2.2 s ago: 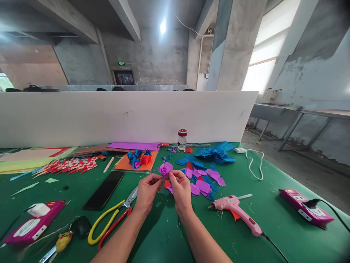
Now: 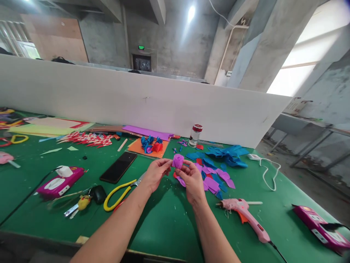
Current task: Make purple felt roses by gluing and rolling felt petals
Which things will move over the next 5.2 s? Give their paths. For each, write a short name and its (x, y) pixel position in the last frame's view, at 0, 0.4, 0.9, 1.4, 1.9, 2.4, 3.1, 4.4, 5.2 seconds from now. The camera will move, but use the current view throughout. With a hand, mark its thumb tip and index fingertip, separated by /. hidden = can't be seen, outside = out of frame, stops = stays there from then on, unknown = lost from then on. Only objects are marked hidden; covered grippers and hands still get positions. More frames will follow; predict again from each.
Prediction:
purple felt rose: (178, 161) (176, 162) (177, 161) (177, 161) (169, 166) (170, 165) (175, 160) (176, 160) (171, 156)
left hand: (174, 162)/(174, 165) (169, 163)/(171, 162) (173, 165)/(172, 164) (174, 166)/(172, 165) (168, 158)/(168, 162) (169, 160)/(168, 160) (175, 167)/(175, 163) (179, 168)/(174, 166) (177, 164)/(174, 163)
right hand: (176, 169)/(181, 162) (175, 169)/(179, 162) (175, 169)/(179, 162) (177, 168)/(179, 162) (171, 175)/(172, 167) (171, 174)/(173, 166) (176, 170)/(179, 160) (176, 170)/(179, 162) (174, 169)/(175, 167)

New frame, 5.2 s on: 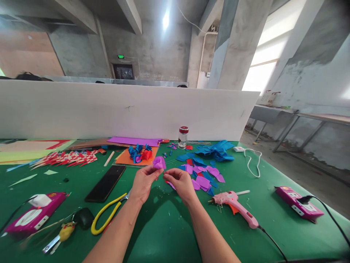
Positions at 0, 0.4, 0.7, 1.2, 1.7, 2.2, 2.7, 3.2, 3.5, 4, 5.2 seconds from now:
pink hot glue gun: (234, 203) (234, 203) (234, 203) (234, 203) (236, 198) (204, 177) (193, 177) stops
left hand: (165, 171)/(163, 170) (166, 172)/(164, 173) (166, 172)/(164, 173) (169, 173)/(165, 171) (168, 174)/(166, 174) stops
right hand: (163, 176)/(165, 174) (164, 175)/(164, 176) (164, 175)/(164, 176) (217, 188)/(215, 184) (242, 203)/(243, 208) (202, 185)/(201, 180) (195, 189)/(194, 183) (194, 189)/(191, 178) stops

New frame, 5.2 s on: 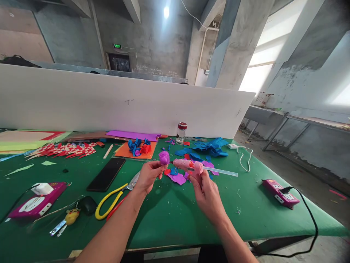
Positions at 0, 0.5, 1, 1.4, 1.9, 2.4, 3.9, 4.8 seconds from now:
pink hot glue gun: (192, 167) (191, 167) (191, 167) (192, 166) (187, 171) (185, 170) (185, 169) (191, 170)
right hand: (194, 178)/(192, 168) (193, 177)/(191, 169) (194, 178)/(192, 168) (194, 177)/(192, 167) (189, 182)/(187, 174) (188, 181)/(186, 174) (188, 181)/(185, 172) (192, 181)/(189, 173)

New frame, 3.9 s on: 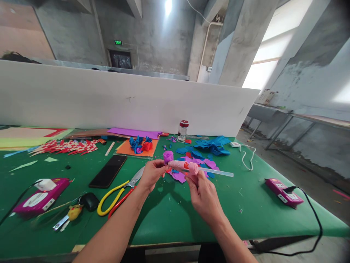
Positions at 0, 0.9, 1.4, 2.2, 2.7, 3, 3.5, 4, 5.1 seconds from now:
pink hot glue gun: (188, 167) (193, 168) (206, 167) (230, 187) (232, 189) stops
right hand: (190, 179)/(187, 170) (194, 179)/(191, 171) (206, 171)/(203, 170) (227, 190)/(230, 192) (232, 188)/(235, 189) (197, 171)/(190, 166) (177, 168)/(172, 162) (178, 170)/(171, 162) (183, 158)/(182, 162)

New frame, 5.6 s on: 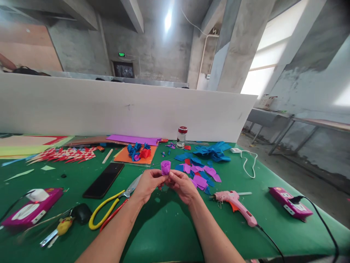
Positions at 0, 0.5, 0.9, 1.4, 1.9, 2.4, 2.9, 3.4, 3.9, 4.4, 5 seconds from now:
purple felt rose: (166, 168) (170, 165) (167, 166) (165, 167) (164, 166) (173, 164) (172, 167) (174, 174) (163, 159) (172, 164) (177, 162)
left hand: (170, 177)/(169, 179) (170, 175)/(168, 174) (168, 174)/(167, 172) (168, 174)/(168, 172) (169, 172)/(167, 172) (170, 176)/(167, 167) (169, 176)/(170, 177) (170, 177)/(170, 178) (165, 171)/(163, 171) (174, 177)/(171, 176) (166, 172)/(165, 172)
right hand: (170, 174)/(166, 174) (173, 170)/(172, 173) (171, 172)/(170, 177) (169, 173)/(169, 177) (168, 173)/(166, 175) (173, 172)/(172, 170) (170, 174)/(168, 172) (170, 175)/(166, 176) (177, 169)/(175, 168) (170, 172)/(171, 173) (173, 171)/(174, 173)

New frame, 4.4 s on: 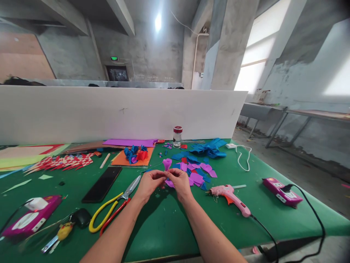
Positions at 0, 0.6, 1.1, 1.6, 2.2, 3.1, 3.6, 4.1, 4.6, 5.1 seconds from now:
purple felt rose: (167, 164) (172, 162) (172, 162) (171, 162) (159, 165) (169, 173) (167, 172) stops
left hand: (169, 177)/(167, 175) (162, 172)/(161, 172) (160, 168)/(154, 179) (159, 171)/(161, 173) (161, 171)/(162, 172) (163, 176)/(169, 172) (165, 176)/(169, 176) (165, 175)/(167, 175) (165, 175)/(167, 176) (166, 177)/(170, 173)
right hand: (165, 172)/(167, 173) (168, 170)/(170, 173) (168, 170)/(171, 172) (169, 171)/(169, 173) (172, 169)/(169, 170) stops

